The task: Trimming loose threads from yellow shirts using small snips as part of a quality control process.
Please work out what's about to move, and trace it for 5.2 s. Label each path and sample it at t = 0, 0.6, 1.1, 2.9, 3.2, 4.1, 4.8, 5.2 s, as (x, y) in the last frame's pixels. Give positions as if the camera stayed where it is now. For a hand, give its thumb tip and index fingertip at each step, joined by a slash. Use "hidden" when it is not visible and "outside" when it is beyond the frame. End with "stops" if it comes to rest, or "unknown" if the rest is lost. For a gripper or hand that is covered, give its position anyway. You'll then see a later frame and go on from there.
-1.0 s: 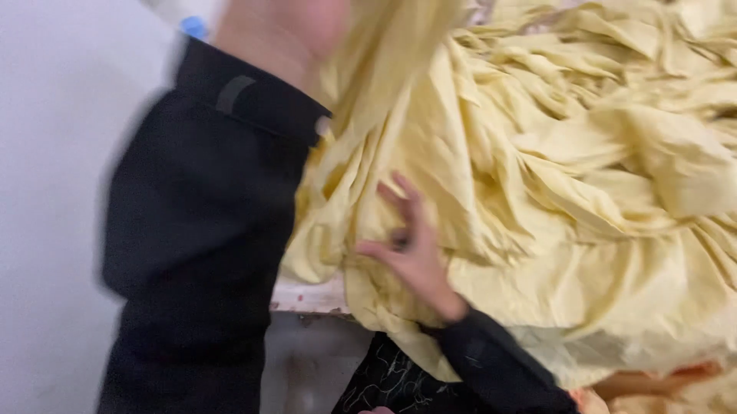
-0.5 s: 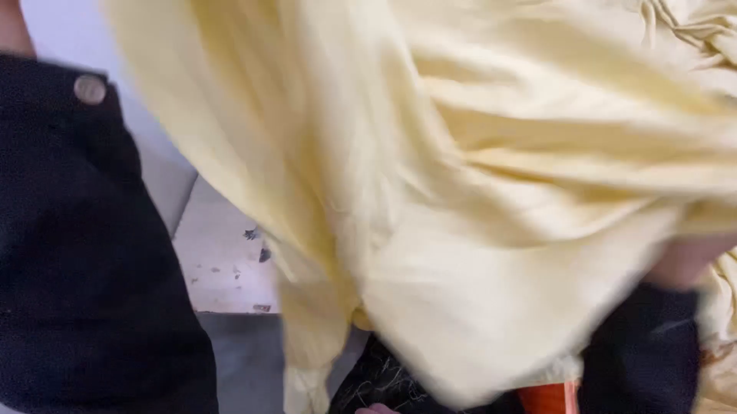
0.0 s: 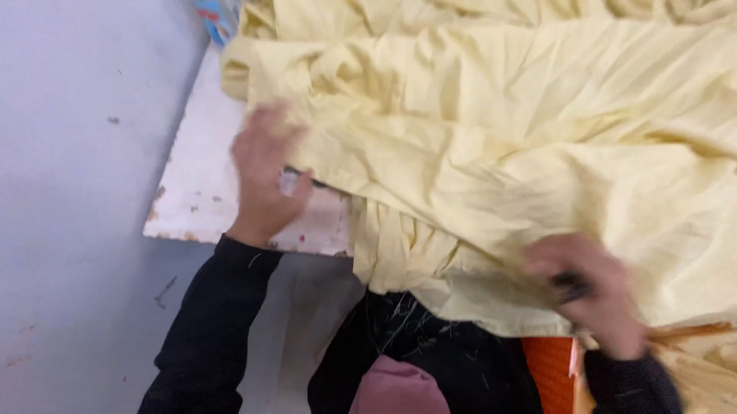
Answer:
pale yellow shirt: (495, 161) (471, 140) (531, 150) (531, 179) (541, 179) (560, 175) (580, 174) (566, 174)
small black thread snips: (570, 286) (577, 210) (489, 189) hidden outside (660, 254) (630, 260) (608, 258)
left hand: (308, 160)/(303, 124) (305, 146)/(301, 149) (389, 130)/(392, 174) (237, 127)/(232, 146) (239, 132)/(232, 140) (599, 240)/(592, 230) (579, 256)/(588, 252) (578, 256)/(572, 252)
right hand: (553, 290)/(544, 259) (526, 202)/(521, 188) (436, 200)/(430, 169) outside outside (595, 234)/(592, 224) (591, 260)/(615, 231) (577, 260)/(610, 247)

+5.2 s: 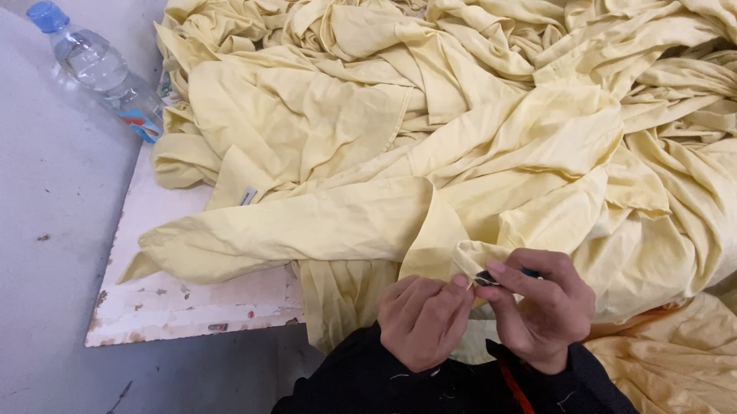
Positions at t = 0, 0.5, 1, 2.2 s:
small black thread snips: (502, 276) (532, 286) (523, 276) (514, 278)
left hand: (472, 281)/(463, 280) (476, 282)/(467, 299) (462, 278)/(453, 297) (449, 251)/(453, 253)
right hand: (480, 283)/(501, 266) (481, 268)/(486, 256) (509, 300)/(514, 253) (483, 294)/(517, 245)

